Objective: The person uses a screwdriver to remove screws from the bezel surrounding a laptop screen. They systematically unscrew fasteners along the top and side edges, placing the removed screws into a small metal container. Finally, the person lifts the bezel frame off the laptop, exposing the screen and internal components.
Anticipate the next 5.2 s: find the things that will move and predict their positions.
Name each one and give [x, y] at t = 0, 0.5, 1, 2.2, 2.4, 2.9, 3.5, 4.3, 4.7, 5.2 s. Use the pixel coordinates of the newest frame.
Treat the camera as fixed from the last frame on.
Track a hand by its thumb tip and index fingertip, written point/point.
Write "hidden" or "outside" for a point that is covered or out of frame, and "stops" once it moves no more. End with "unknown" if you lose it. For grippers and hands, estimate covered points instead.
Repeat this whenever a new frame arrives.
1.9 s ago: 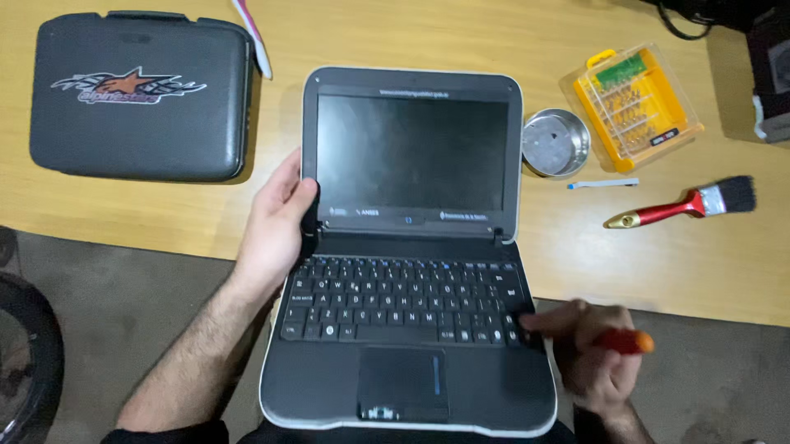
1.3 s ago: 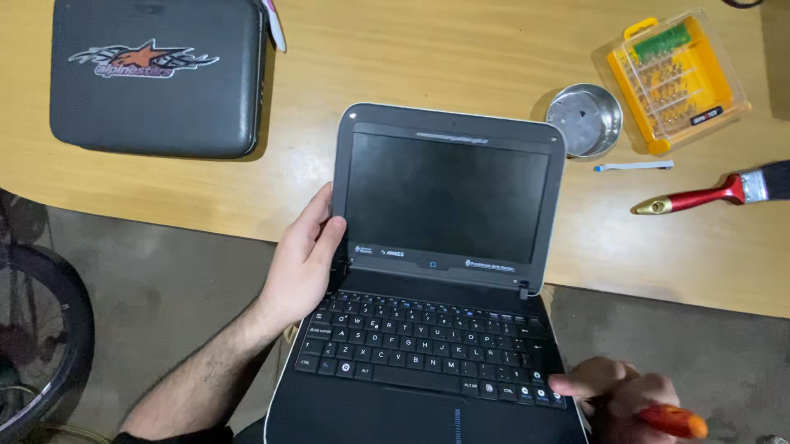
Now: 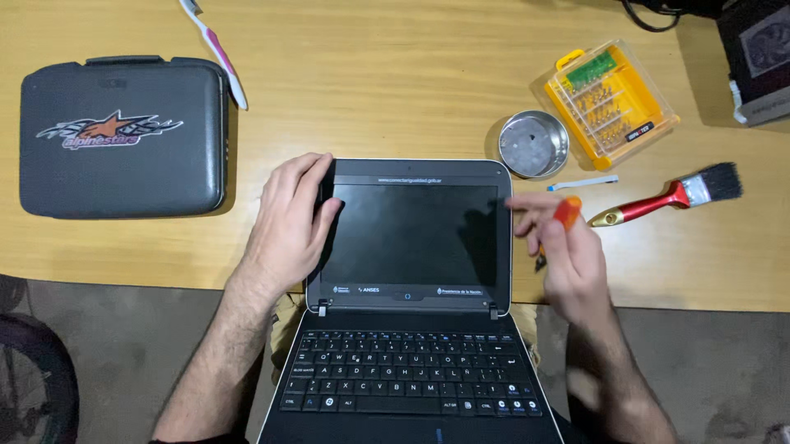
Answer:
red and orange screwdriver: [559, 226] [563, 211] [556, 292] [526, 316] [526, 316] [527, 319] [512, 325] [516, 323] [518, 317] [515, 314]
left hand: [335, 200]/[330, 157] [343, 209]/[332, 164] [336, 204]/[322, 168] [316, 217]/[312, 198] stops
right hand: [553, 214]/[522, 226] [565, 204]/[537, 216] [521, 292]/[538, 252] [501, 323]/[550, 310] [496, 321]/[560, 314] [495, 320]/[553, 317] [523, 340]/[513, 327] [536, 326]/[520, 323] [537, 318]/[534, 313] [540, 328]/[531, 308]

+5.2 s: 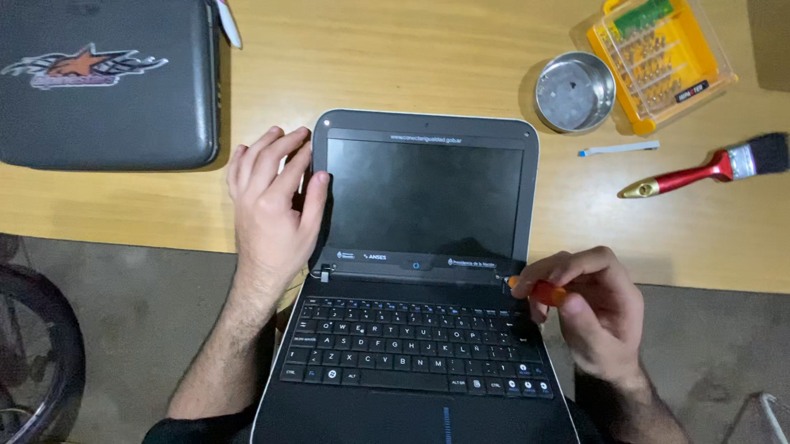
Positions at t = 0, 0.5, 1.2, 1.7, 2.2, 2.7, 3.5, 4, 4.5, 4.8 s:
red and orange screwdriver: [538, 290] [538, 303] [544, 284] [589, 251] [559, 26] [549, 18] outside [569, 19] [571, 31] [477, 108]
small round metal container: [574, 92] [574, 92] [574, 92] [574, 92] hidden hidden [532, 70] [484, 67] [476, 60] [476, 60]
left hand: [321, 172]/[316, 147] [322, 172]/[317, 146] [321, 172]/[317, 145] [325, 168]/[311, 126] [441, 86]/[450, 86] [465, 80]/[462, 76] [473, 67]/[464, 67] [463, 59]/[459, 55] [415, 58]/[396, 57] [345, 92]/[345, 95]
right hand: [567, 308]/[556, 284] [544, 321]/[524, 297] [562, 301]/[534, 263] [639, 257]/[603, 228] [537, 24]/[545, 3] [531, 21]/outside [587, 4]/[580, 15] [547, 27]/[550, 36] [539, 44]/[540, 31] [460, 117]/[452, 83]

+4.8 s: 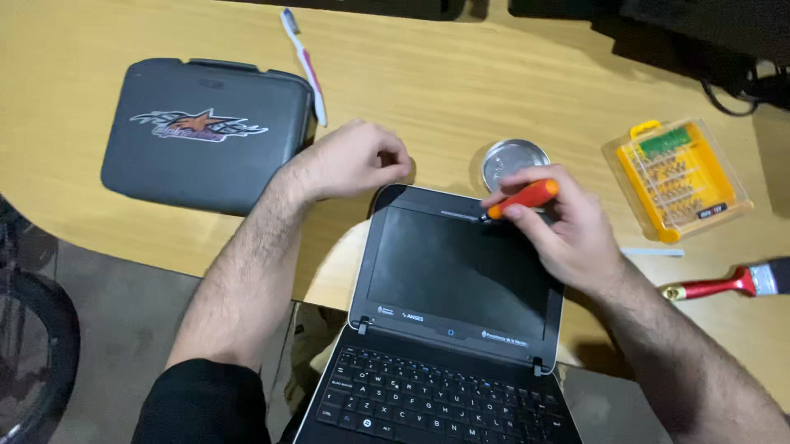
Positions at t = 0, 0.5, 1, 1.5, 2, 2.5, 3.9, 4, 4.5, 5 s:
red and orange screwdriver: [521, 201] [407, 149] [403, 153] [400, 158] [400, 158] [389, 169] [386, 165] stops
left hand: [408, 173]/[406, 175] [369, 204]/[376, 187] [373, 207]/[378, 187] [376, 210]/[381, 189] [376, 210]/[381, 188] [376, 212]/[378, 192] [376, 211]/[372, 177] [376, 214]/[371, 184] [382, 208]/[382, 181] [376, 211]/[375, 185]
right hand: [506, 206]/[502, 179] [402, 161]/[408, 123] [395, 163]/[404, 132] [389, 172]/[397, 134] [388, 175]/[398, 138] [377, 182]/[378, 150] [388, 142]/[370, 126] [387, 144]/[377, 136] [397, 136]/[372, 132] [390, 140]/[381, 135]

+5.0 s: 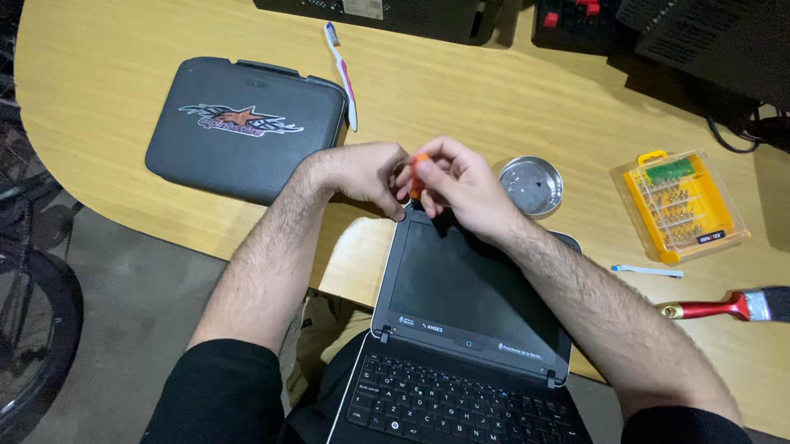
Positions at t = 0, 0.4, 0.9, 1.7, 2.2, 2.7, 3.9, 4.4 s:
red and orange screwdriver: [417, 179] [420, 176] [420, 180] [424, 170] [424, 172] [422, 181] [437, 162] [576, 169]
left hand: [398, 224]/[398, 200] [404, 229]/[408, 200] [400, 222]/[399, 201] [400, 224]/[402, 203] [400, 223]/[399, 203] [399, 224]/[399, 206] [399, 223]/[406, 206] [451, 189]/[446, 186]
right hand: [419, 160]/[410, 155] [429, 148]/[406, 151] [420, 162]/[411, 157] [442, 142]/[414, 146] [440, 144]/[414, 148] [420, 166]/[417, 154] [453, 136]/[427, 132] [549, 185]/[559, 165]

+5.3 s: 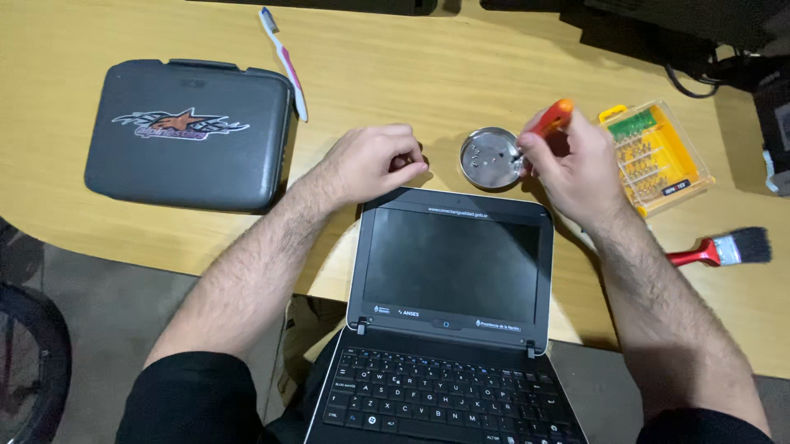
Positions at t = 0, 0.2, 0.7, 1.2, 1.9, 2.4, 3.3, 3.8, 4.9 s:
red and orange screwdriver: [546, 126] [565, 148] [589, 192] [586, 193] [581, 201] [584, 197] [576, 195] [575, 196] [566, 189]
left hand: [420, 168]/[413, 164] [435, 176]/[431, 172] [440, 188]/[434, 188] [443, 191]/[439, 194] stops
right hand: [523, 130]/[528, 132] [535, 158]/[547, 136] [565, 201]/[581, 188] [559, 206]/[571, 194] [566, 194]/[566, 197] [556, 209]/[587, 186] [591, 191]/[563, 177] [577, 196]/[564, 187] [571, 183]/[558, 171]

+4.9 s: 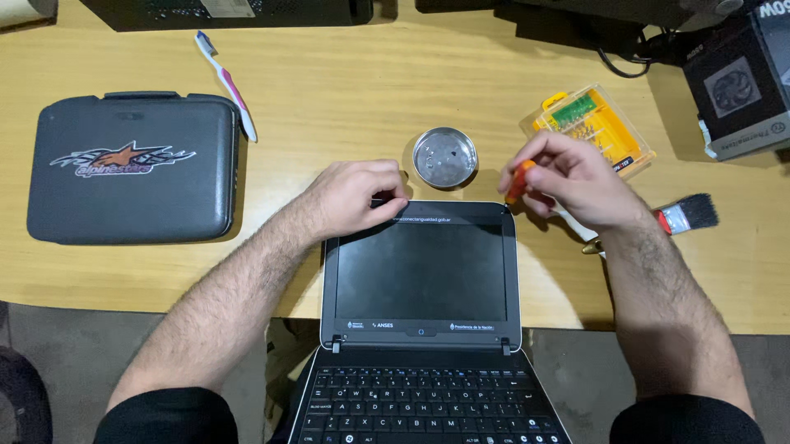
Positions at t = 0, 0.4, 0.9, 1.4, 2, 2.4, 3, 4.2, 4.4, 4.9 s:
right hand: [522, 175]/[510, 165] [527, 164]/[508, 158] [517, 184]/[502, 142] [525, 153]/[500, 137] [521, 156]/[498, 142] [520, 158]/[497, 144] [503, 188]/[491, 155] [514, 186]/[511, 148] stops

